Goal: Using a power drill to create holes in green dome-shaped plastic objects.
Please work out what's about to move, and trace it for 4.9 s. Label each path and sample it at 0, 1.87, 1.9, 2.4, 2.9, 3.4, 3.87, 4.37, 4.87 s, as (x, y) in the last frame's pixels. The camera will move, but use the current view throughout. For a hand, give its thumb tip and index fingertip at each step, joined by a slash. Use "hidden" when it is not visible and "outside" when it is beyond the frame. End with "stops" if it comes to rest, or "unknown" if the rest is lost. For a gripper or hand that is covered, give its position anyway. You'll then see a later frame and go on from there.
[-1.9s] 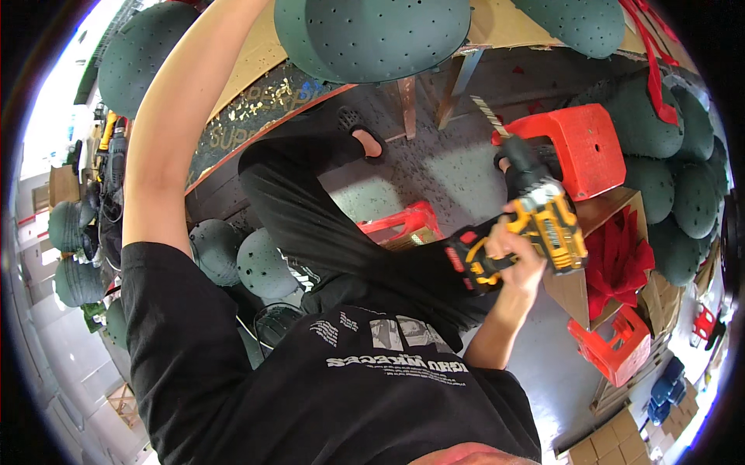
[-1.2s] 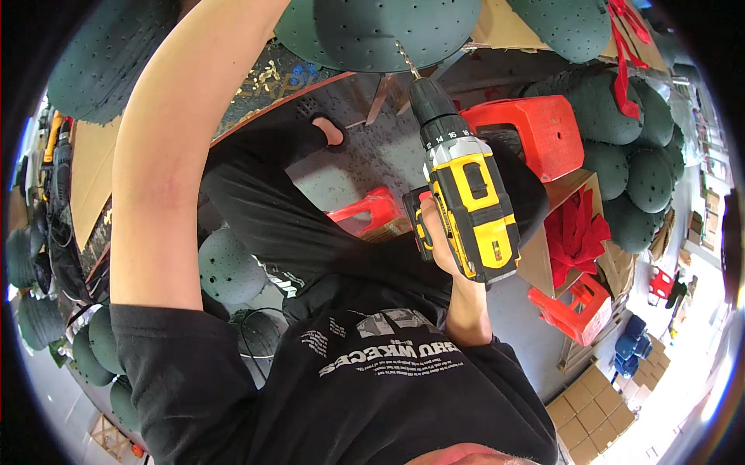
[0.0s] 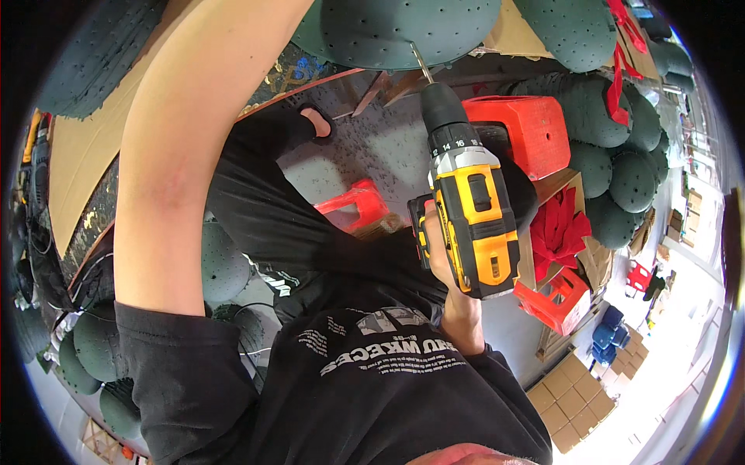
yellow and black cordless drill: (470, 209) (484, 234) (482, 231) (476, 236) (486, 238) (482, 241) (479, 236) (463, 203) (461, 205)
green perforated plastic dome: (398, 23) (385, 10) (385, 10) (372, 7) outside outside (367, 4) (369, 15) (376, 21)
left hand: outside (356, 167)/(378, 156) (360, 158)/(380, 149) outside outside outside outside outside outside
right hand: (441, 209)/(433, 205) (455, 243)/(462, 234) (454, 242)/(460, 233) (446, 245)/(454, 233) (454, 245)/(463, 233) (450, 245)/(463, 233) (446, 237)/(452, 228) (427, 213)/(432, 203) (422, 213)/(446, 177)

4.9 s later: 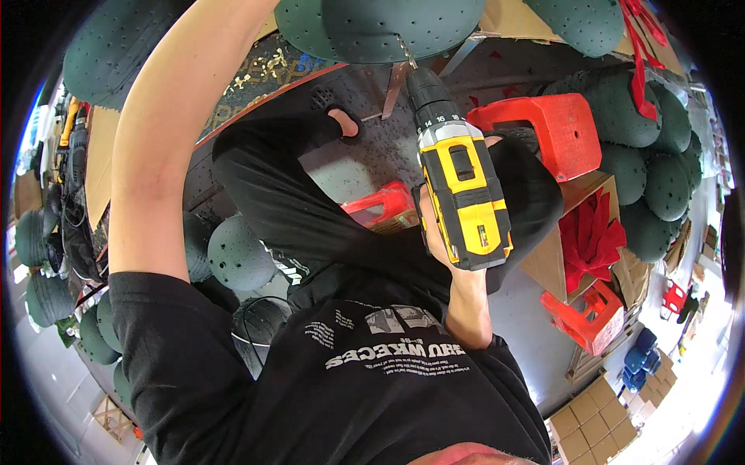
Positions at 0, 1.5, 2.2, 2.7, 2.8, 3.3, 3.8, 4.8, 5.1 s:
yellow and black cordless drill: (461, 188) (468, 228) (478, 241) (481, 211) (477, 204) (473, 195) (467, 188) (458, 207) (497, 243)
green perforated plastic dome: (380, 21) (354, 18) (360, 4) (367, 14) (365, 15) (374, 19) (377, 22) (369, 13) (374, 8)
right hand: (420, 197)/(442, 159) (434, 240)/(442, 222) (450, 235)/(445, 230) (446, 212)/(442, 204) (442, 209)/(436, 202) (441, 197)/(434, 196) (432, 195)/(436, 185) (420, 227)/(450, 205) (453, 257)/(474, 234)

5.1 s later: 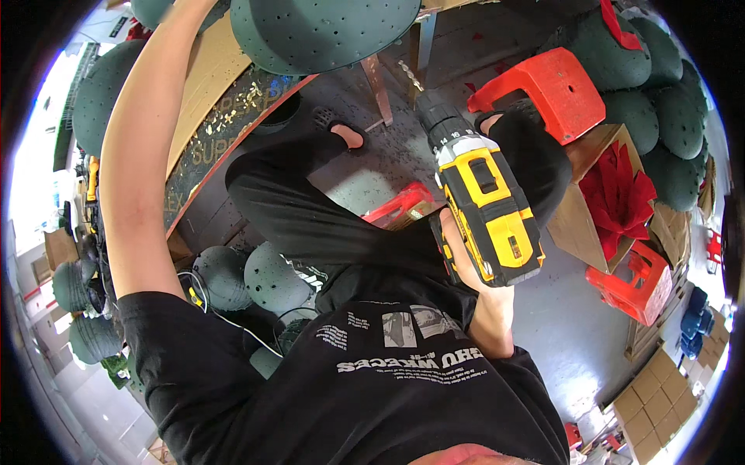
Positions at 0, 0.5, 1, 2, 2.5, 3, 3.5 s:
yellow and black cordless drill: (483, 203) (486, 209) (456, 184) (448, 172) (413, 169) (408, 151) (469, 208)
green perforated plastic dome: (325, 26) (308, 21) (316, 35) hidden hidden hidden (313, 31)
right hand: (442, 228)/(455, 199) (452, 210)/(448, 201) (428, 198)/(421, 190) (423, 182)/(410, 171) (373, 174)/(374, 133) (378, 177)/(388, 141) (425, 235)/(437, 202)

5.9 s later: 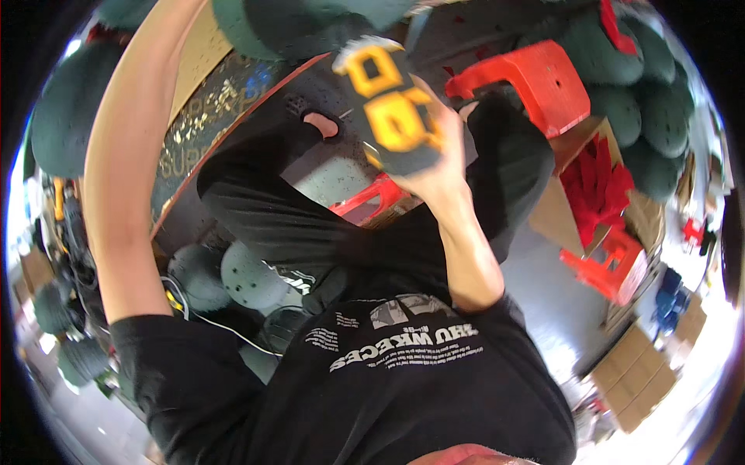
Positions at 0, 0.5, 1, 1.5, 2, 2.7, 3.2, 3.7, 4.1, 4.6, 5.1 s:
yellow and black cordless drill: (387, 99) (422, 157) (497, 196) (490, 204) (476, 199) (469, 172) (455, 145) (452, 147) (544, 209) (554, 191) (563, 186)
green perforated plastic dome: (303, 19) (321, 6) outside outside (331, 9) (341, 20) (345, 19) (340, 15) (349, 5) outside outside
right hand: (373, 136)/(387, 101) (398, 191)/(424, 153) (458, 211)/(465, 195) (451, 213)/(457, 198) (437, 205)/(443, 189) (424, 179)/(424, 165) (410, 162)/(406, 140) (412, 183)/(434, 145) (499, 216)/(507, 191) (525, 201)/(522, 177) (561, 199)/(552, 177)

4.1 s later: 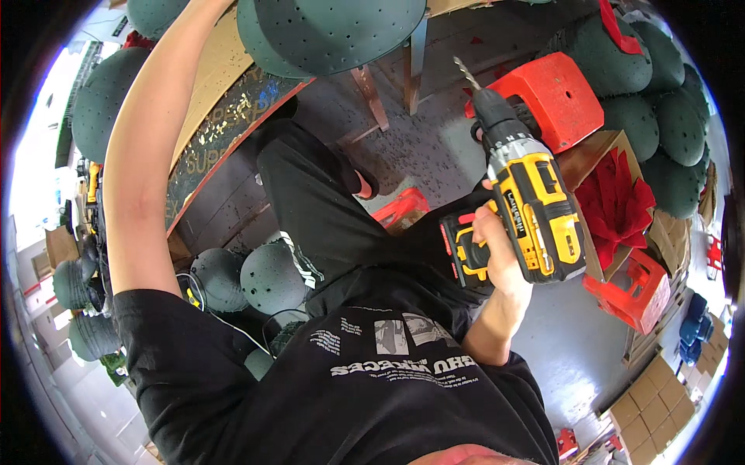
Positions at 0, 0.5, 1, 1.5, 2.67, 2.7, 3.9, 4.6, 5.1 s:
yellow and black cordless drill: (530, 203) (545, 186) (561, 184) (556, 176) (542, 168) (541, 171) (436, 135) (459, 136) (471, 154)
green perforated plastic dome: (331, 26) (315, 12) (302, 1) (299, 1) (312, 12) (313, 14) (321, 33) (328, 36) (330, 39)
left hand: outside (292, 87)/(307, 93) (274, 50)/(275, 33) (269, 54)/(269, 35) (329, 48)/(321, 17) (331, 50)/(323, 20) (355, 70)/(343, 46) (364, 71)/(350, 51) (367, 75)/(351, 53)
right hand: (481, 215)/(487, 187) (513, 199)/(510, 175) (560, 198)/(549, 176) (552, 192)/(538, 168) (524, 185)/(509, 160) (517, 189)/(503, 162) (407, 167)/(394, 161) (420, 171)/(414, 166) (432, 178)/(420, 167)

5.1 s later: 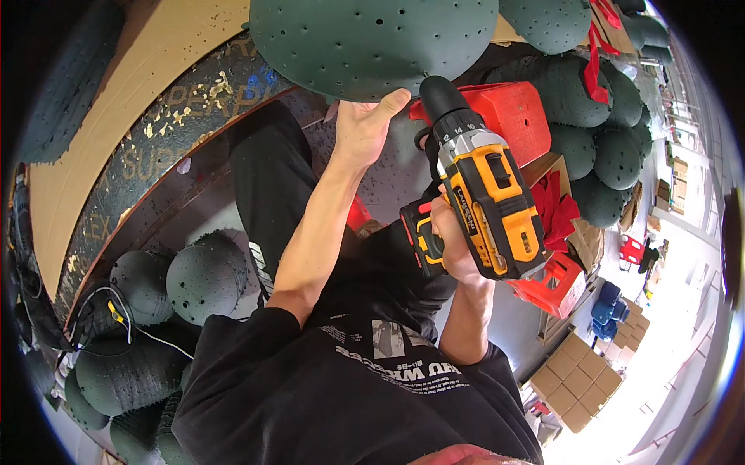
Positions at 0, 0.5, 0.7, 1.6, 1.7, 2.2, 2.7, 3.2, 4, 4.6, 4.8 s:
yellow and black cordless drill: (483, 200) (489, 222) (489, 224) (493, 230) (493, 223) (483, 199) (540, 269) (511, 229) (507, 218) stops
green perforated plastic dome: (372, 35) (373, 36) (373, 36) (370, 37) (372, 37) (372, 37) (377, 29) (383, 17) (386, 6) (400, 5) (402, 6)
left hand: (407, 95)/(397, 63) (407, 92)/(394, 59) (407, 93)/(396, 59) (405, 91)/(394, 57) (405, 92)/(396, 59) (402, 91)/(395, 58) (391, 80)/(381, 32) (364, 69)/(363, 29) (338, 72)/(346, 20) (327, 55)/(339, 10) (336, 47)/(344, 8)
right hand: (440, 213)/(430, 200) (450, 226)/(441, 203) (447, 225)/(442, 203) (448, 235)/(442, 213) (445, 229)/(439, 208) (431, 217)/(429, 204) (502, 265)/(507, 240) (497, 231)/(492, 213) stops

